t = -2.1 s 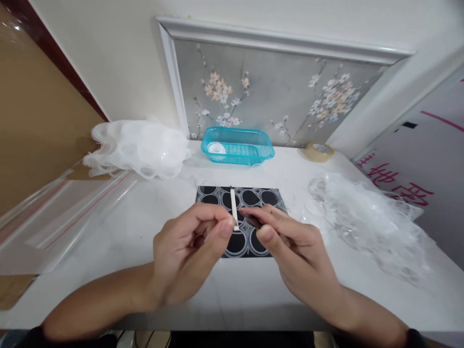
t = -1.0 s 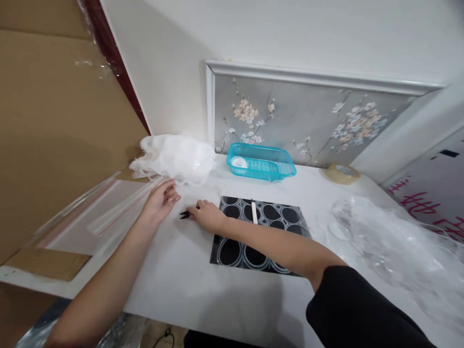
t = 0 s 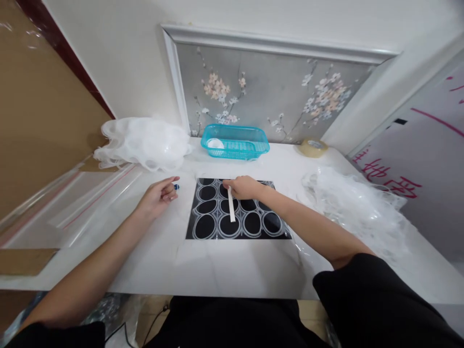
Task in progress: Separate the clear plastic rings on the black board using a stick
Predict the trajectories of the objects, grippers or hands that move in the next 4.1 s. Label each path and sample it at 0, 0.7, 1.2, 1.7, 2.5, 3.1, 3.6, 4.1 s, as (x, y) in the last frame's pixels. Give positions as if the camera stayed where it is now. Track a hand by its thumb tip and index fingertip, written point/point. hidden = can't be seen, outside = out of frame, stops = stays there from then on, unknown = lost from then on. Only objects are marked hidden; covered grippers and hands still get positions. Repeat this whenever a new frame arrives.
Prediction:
flat white stick: (231, 204) (246, 205) (265, 210) (271, 222) (260, 217) (256, 225) (256, 227) (245, 246)
left hand: (175, 177)/(176, 179) (218, 212)/(223, 192) (227, 208)/(234, 206) (234, 222)/(235, 219) (224, 231)/(224, 222) (221, 245)/(226, 241) stops
right hand: (234, 189)/(225, 185) (246, 194)/(253, 192) (249, 193)/(230, 191) (243, 206)/(223, 196) (234, 218)/(233, 222) (234, 232)/(234, 233) (234, 232)/(233, 234) (242, 219)/(236, 219)

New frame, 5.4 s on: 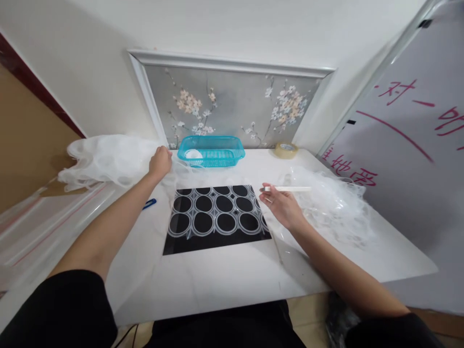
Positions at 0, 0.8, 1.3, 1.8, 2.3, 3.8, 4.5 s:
flat white stick: (287, 189) (252, 217) (251, 218) (252, 217) (252, 219) (276, 217) (272, 251)
left hand: (170, 155)/(171, 154) (224, 253)/(226, 235) (224, 255)/(228, 240) (224, 254)/(228, 242) (225, 254)/(228, 242) (253, 264)/(250, 243) (252, 264)/(251, 242)
right hand: (269, 188)/(264, 189) (232, 227)/(231, 227) (232, 227)/(231, 227) (232, 227)/(231, 228) (231, 229)/(230, 228) (255, 225)/(250, 226) (254, 231)/(246, 228)

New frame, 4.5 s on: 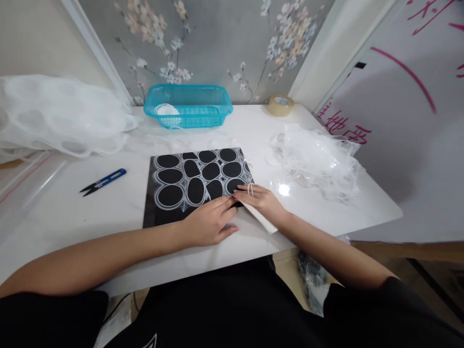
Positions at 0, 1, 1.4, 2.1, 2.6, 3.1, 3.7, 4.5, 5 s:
flat white stick: (258, 216) (293, 177) (279, 180) (294, 161) (321, 172) (327, 172) (341, 189) (225, 157) (214, 176)
translucent sheet of plastic rings: (202, 171) (204, 169) (203, 170) (202, 170) (200, 174) (206, 147) (338, 56) hidden hidden
bunch of clear plastic rings: (250, 189) hidden hidden hidden (305, 184) (303, 192) (319, 199) (211, 159) (134, 152)
left hand: (238, 229)/(237, 208) (257, 219)/(256, 202) (256, 220)/(255, 200) (254, 222)/(254, 201) (217, 166)/(209, 147) (205, 111)/(202, 115) outside (206, 151)/(203, 157) (134, 127)/(137, 145)
right hand: (240, 198)/(231, 195) (265, 181)/(258, 180) (259, 184)/(253, 184) (284, 158)/(280, 154) (337, 165)/(335, 163) (346, 175)/(347, 174) (374, 186)/(378, 182) (251, 145)/(239, 151) (208, 180)/(226, 191)

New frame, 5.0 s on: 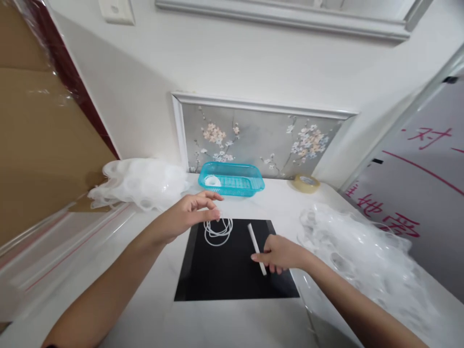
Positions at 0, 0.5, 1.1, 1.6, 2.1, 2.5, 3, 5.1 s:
flat white stick: (257, 248) (257, 269) stops
bunch of clear plastic rings: (218, 230) (234, 240) (245, 248) (242, 257) (244, 263) (253, 274) (249, 246) (207, 186)
left hand: (224, 215)/(218, 223) (233, 247)/(226, 254) (226, 248)/(213, 261) (228, 263)/(221, 276) (233, 265)/(223, 283) (225, 283)/(219, 294) (172, 248)/(224, 233) unknown
right hand: (252, 254)/(269, 270) (239, 240)/(241, 253) (269, 257)/(271, 269) (261, 266)/(265, 276) (265, 268)/(266, 286) (281, 282)/(290, 309) (278, 237)/(269, 227) (208, 181)/(207, 182)

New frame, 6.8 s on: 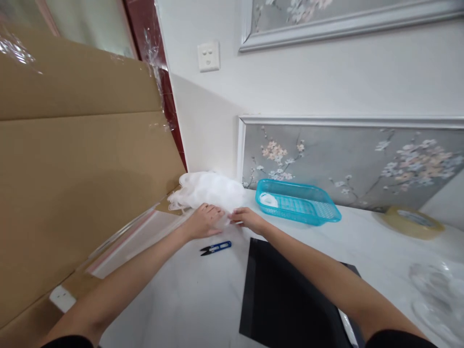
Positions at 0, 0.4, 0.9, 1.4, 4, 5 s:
translucent sheet of plastic rings: (218, 208) (220, 202) (220, 204) (223, 205) (148, 162) (267, 187)
stack of clear zip bags: (134, 242) (134, 242) (134, 242) (134, 242) (134, 242) (107, 263)
left hand: (223, 229)/(224, 214) (223, 211)/(225, 213) (218, 199)/(216, 209) (231, 213)/(231, 213) (131, 44)/(144, 78) (150, 234)/(146, 235)
right hand: (225, 217)/(231, 220) (228, 206)/(234, 212) (229, 211)/(233, 216) (231, 209)/(230, 212) (163, 174)/(164, 162) (269, 168)/(267, 163)

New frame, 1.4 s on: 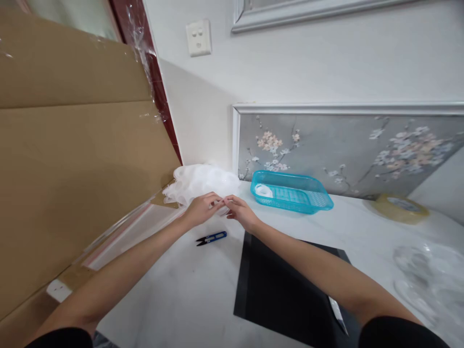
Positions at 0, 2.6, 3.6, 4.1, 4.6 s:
flat white stick: (337, 313) (337, 313) (337, 313) (337, 313) (355, 298)
translucent sheet of plastic rings: (216, 197) (133, 153) (259, 178) (290, 217) (313, 280)
stack of clear zip bags: (127, 235) (127, 235) (99, 257) (116, 245) (135, 321)
left hand: (225, 204)/(225, 204) (101, 18)/(120, 59) (143, 228)/(140, 229) (146, 212)/(144, 214) (304, 249)/(287, 246)
right hand: (224, 200)/(223, 204) (151, 166)/(153, 154) (261, 159)/(259, 154) (273, 191)/(269, 191) (318, 239)/(309, 219)

